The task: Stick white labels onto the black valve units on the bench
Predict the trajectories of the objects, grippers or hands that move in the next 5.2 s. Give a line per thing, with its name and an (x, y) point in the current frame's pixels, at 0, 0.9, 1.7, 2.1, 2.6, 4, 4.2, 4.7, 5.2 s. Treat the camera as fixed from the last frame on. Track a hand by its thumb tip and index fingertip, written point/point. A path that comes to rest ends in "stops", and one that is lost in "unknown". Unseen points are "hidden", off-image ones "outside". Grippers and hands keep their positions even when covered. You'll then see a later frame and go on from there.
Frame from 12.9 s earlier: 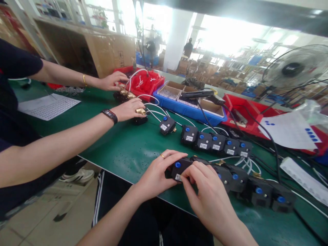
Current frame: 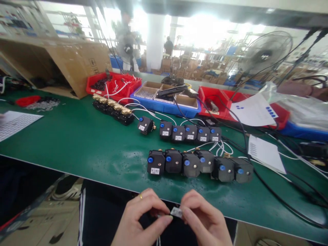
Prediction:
white printed label: (176, 213) (175, 207) (172, 170) (172, 170) (172, 170) (174, 168) hidden hidden hidden
white printed label: hidden hidden (172, 205) (172, 204) (173, 203) (200, 191) (198, 174) (192, 174) (191, 173)
left hand: (166, 213)/(166, 222) (169, 206)/(167, 219) (172, 182)/(174, 178) stops
right hand: (183, 208)/(183, 222) (181, 200)/(182, 213) (178, 164)/(177, 175) (177, 165)/(177, 175) (180, 168)/(178, 175) (207, 188)/(208, 199) (204, 170)/(205, 180) (197, 169)/(195, 176) (196, 169)/(194, 175)

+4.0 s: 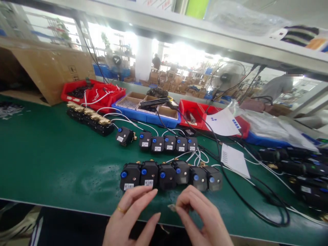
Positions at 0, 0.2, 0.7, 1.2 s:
white printed label: (172, 207) (172, 188) (168, 188) (168, 187)
right hand: (180, 202)/(179, 215) (178, 183)/(178, 194) (173, 182)/(171, 190) (172, 182)/(170, 188)

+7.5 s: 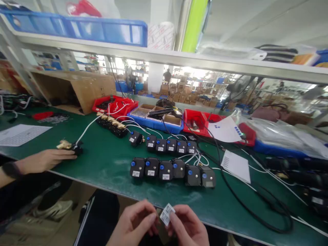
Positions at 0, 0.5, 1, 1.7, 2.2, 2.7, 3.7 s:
white printed label with backing: (167, 214) (167, 194) (165, 195) (161, 198) (165, 198) (164, 199) (164, 194)
left hand: (159, 216)/(156, 227) (163, 185)/(162, 189) (166, 194)/(163, 199) (162, 192)/(158, 199) (164, 194)/(164, 203) (164, 195)/(163, 202) (165, 189)/(161, 196)

